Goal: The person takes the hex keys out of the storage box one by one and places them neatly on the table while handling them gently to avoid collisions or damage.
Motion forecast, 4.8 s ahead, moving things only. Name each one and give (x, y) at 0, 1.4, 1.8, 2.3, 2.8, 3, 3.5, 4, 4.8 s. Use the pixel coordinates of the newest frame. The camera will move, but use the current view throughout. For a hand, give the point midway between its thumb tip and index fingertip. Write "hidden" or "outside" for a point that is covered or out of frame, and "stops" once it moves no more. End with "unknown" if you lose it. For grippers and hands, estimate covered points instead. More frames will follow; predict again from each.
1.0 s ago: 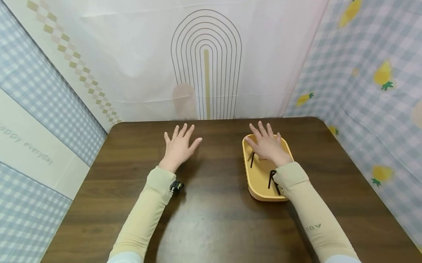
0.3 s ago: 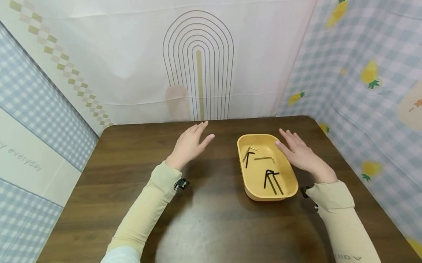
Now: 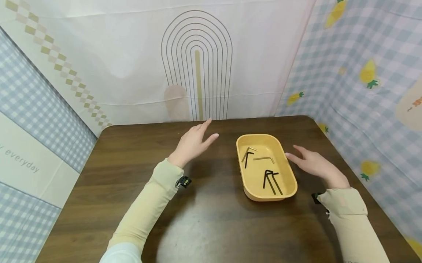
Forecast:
left hand: (216, 127) (258, 141) (264, 154) (264, 158) (261, 156) (262, 157) (259, 157) (260, 157) (261, 163)
right hand: (291, 149) (283, 166) stops

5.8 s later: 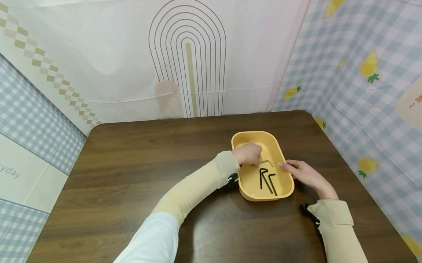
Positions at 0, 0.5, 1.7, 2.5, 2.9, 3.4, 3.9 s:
gold hex key: (264, 162) (265, 164) (263, 162) (262, 131) (224, 120) (185, 121) (145, 131)
left hand: (258, 160) (258, 161) (256, 159) (255, 139) (222, 128) (184, 129) (146, 140)

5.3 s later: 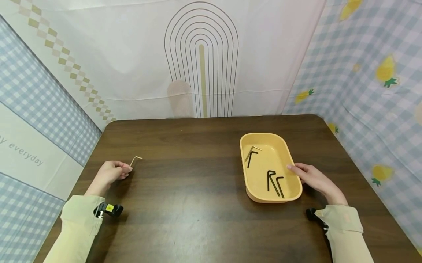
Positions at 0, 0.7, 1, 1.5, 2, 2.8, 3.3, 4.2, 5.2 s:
left hand: (133, 170) (133, 173) (134, 174) (135, 174) (135, 175) (134, 173) (140, 155) (198, 145) (249, 141)

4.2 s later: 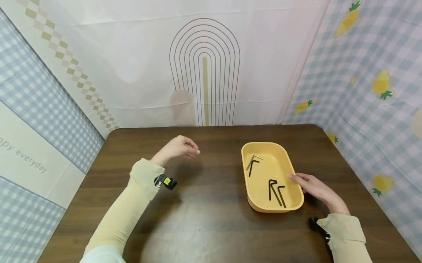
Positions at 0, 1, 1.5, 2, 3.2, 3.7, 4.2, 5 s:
black hex key: (251, 166) (251, 166) (251, 166) (251, 166) (258, 175) stops
left hand: (200, 152) (251, 148) (259, 155) (259, 152) (265, 169) (263, 173) (260, 176) (261, 176)

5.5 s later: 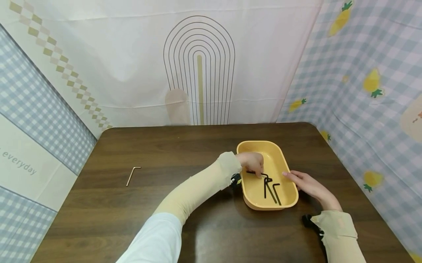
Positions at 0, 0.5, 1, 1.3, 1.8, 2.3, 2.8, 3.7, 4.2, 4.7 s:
black hex key: (259, 173) (263, 168) (268, 159) (268, 156) (264, 148) (246, 139) (225, 139) (192, 140) (169, 141) (154, 149)
left hand: (260, 173) (266, 169) (270, 159) (272, 157) (266, 149) (248, 140) (229, 138) (195, 140) (172, 140) (157, 149)

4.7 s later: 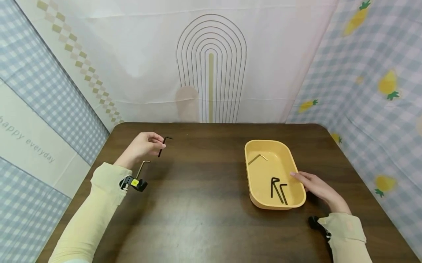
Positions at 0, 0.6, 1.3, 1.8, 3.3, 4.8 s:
black hex key: (163, 145) (155, 160) (156, 166) (155, 166) stops
left hand: (166, 144) (159, 159) (159, 167) (158, 168) (156, 169) (154, 163)

